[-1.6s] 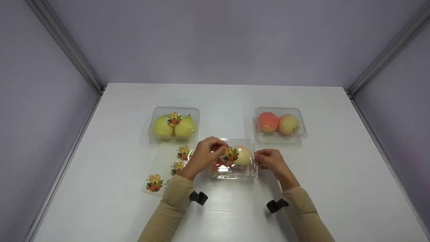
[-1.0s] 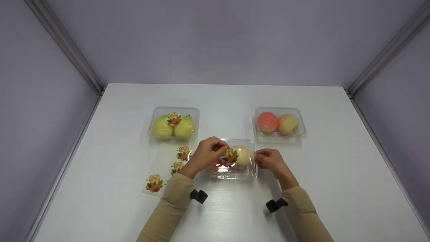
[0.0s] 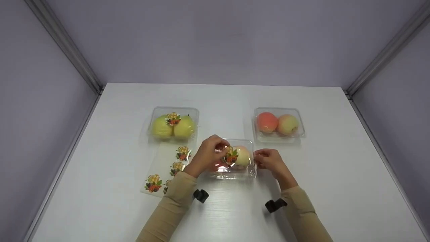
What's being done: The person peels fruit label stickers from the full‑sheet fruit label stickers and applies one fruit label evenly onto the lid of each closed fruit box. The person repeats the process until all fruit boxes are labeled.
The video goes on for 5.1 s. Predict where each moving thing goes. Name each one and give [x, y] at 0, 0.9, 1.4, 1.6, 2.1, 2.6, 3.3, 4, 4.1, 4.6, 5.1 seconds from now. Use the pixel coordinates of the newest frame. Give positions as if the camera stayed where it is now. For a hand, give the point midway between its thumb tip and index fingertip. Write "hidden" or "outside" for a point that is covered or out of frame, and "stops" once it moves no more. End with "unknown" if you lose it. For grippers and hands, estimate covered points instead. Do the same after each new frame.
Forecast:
left hand: [229, 147] [229, 149] [230, 150] [230, 150] [230, 150] [230, 150] [228, 145] [231, 155] [232, 155] [229, 157] [228, 161]

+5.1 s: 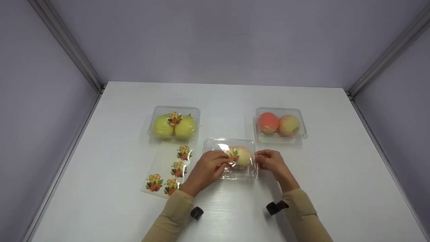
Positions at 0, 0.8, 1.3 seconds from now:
left hand: [229, 161] [218, 154] [206, 152]

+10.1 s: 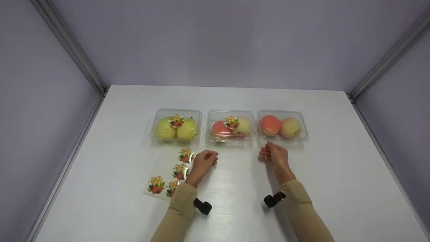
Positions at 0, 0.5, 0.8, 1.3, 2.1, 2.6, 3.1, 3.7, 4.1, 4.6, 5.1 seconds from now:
clear plastic box of two larger peaches: [282, 127] [282, 127] [281, 127] [281, 127] [282, 132] [283, 136] [284, 137] [284, 137] [284, 137] [285, 142] [287, 146]
right hand: [267, 142] [278, 141] [282, 139] [281, 138] [283, 144] [284, 148] [299, 150] [309, 147] [309, 145] [311, 151] [313, 153]

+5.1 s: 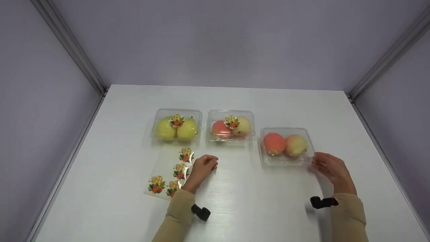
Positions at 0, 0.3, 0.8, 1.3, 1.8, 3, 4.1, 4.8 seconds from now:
clear plastic box of two larger peaches: [287, 145] [287, 145] [286, 146] [286, 150] [287, 157] [281, 160] [268, 163] [257, 163]
left hand: [217, 159] [218, 158] [218, 159] [220, 160] [219, 161] [225, 161] [231, 163] [232, 161]
right hand: [313, 153] [312, 149] [310, 148] [311, 152] [311, 158] [305, 158] [292, 161] [281, 163]

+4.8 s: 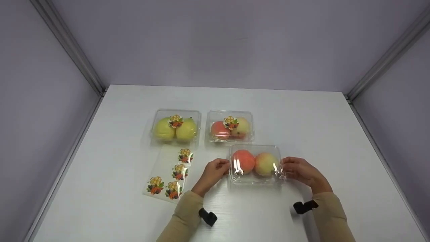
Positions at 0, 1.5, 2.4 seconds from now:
clear plastic box of two larger peaches: [256, 164] [242, 163] [232, 163]
left hand: [231, 162] [217, 161] [208, 160]
right hand: [280, 164] [267, 165] [259, 164]

